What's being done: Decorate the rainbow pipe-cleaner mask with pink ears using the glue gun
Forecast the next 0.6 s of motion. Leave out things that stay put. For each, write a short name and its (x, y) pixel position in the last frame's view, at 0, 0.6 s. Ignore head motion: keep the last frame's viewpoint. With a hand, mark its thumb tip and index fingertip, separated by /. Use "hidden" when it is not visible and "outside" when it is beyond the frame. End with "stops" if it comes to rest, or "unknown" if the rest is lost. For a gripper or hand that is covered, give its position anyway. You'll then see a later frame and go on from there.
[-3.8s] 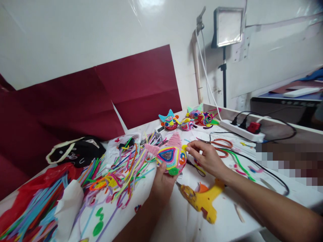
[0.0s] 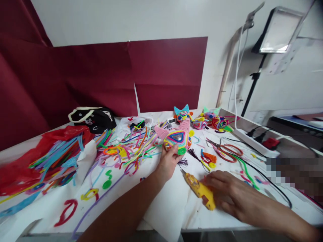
right hand: (219, 200)/(202, 185) (209, 191)/(199, 181)

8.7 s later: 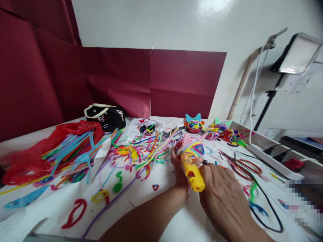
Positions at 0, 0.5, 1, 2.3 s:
yellow glue gun: (193, 173) (201, 179) (229, 199) (218, 208)
right hand: (207, 179)/(201, 180) (210, 183)/(200, 173) (240, 204)/(223, 192) (236, 175)/(229, 169)

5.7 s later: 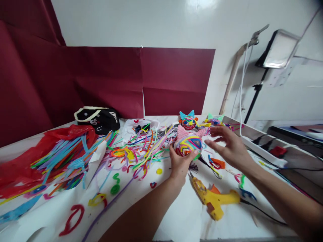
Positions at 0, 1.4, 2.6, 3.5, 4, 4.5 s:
rainbow pipe-cleaner mask with pink ears: (190, 143) (206, 144) (206, 146) (207, 143) stops
small yellow pom-pom: (159, 171) hidden (195, 138) (197, 135) (199, 133) (199, 134)
left hand: (197, 150)/(176, 139) (162, 171)/(161, 172) (192, 139)/(191, 138) (192, 137)/(194, 135) (194, 135)/(193, 134) (195, 135)/(194, 134)
right hand: (205, 140)/(209, 131) (216, 148)/(211, 143) (218, 149)/(209, 138) (218, 147)/(212, 139) stops

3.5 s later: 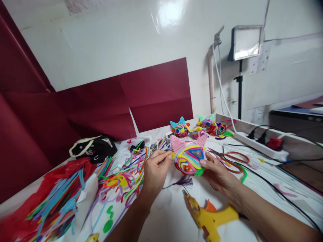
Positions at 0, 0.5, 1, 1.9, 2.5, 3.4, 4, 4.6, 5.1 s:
small yellow pom-pom: hidden hidden hidden hidden hidden (207, 148) (205, 151) (203, 152) (201, 152)
small yellow pom-pom: (173, 155) (174, 152) (174, 153) (173, 153) (174, 149) (173, 152) (171, 157) (170, 159) (168, 161)
left hand: (171, 156)/(174, 153) (173, 153)/(173, 152) (174, 153)/(173, 151) (170, 150)/(172, 151) (165, 147)/(166, 144) (188, 166)/(183, 156) (187, 167)/(181, 156) (186, 170)/(177, 156) (184, 169)/(179, 156)
right hand: (200, 161)/(196, 151) (200, 159)/(197, 149) (200, 160)/(197, 150) (199, 159)/(197, 149) (201, 158)/(199, 149) (198, 160)/(199, 148) (196, 164)/(196, 152) (194, 166)/(194, 152) (194, 166)/(194, 153)

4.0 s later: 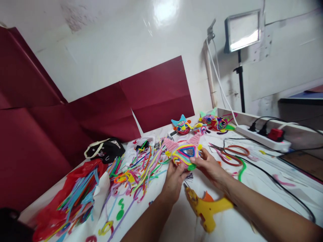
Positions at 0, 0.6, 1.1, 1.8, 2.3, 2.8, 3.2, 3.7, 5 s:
rainbow pipe-cleaner mask with pink ears: (185, 153) (183, 154) (182, 154) (175, 152) (173, 151) (174, 152) (175, 153) (175, 154) (172, 150)
small yellow pom-pom: (200, 147) (198, 148) (196, 148) (188, 145) (186, 144) (187, 145) (188, 145) (188, 145) (185, 143)
small yellow pom-pom: (168, 154) (167, 156) (165, 157) (160, 156) stops
left hand: (183, 162)/(179, 152) (182, 164)/(176, 153) (181, 164)/(177, 153) (173, 160)/(169, 151) stops
right hand: (191, 159)/(193, 148) (189, 161)/(191, 148) (188, 161)/(191, 149) (195, 149)/(197, 143) (203, 143)/(204, 148) (207, 152)/(208, 155) (208, 161)/(208, 164) (206, 164)/(209, 170) (213, 173)/(216, 175)

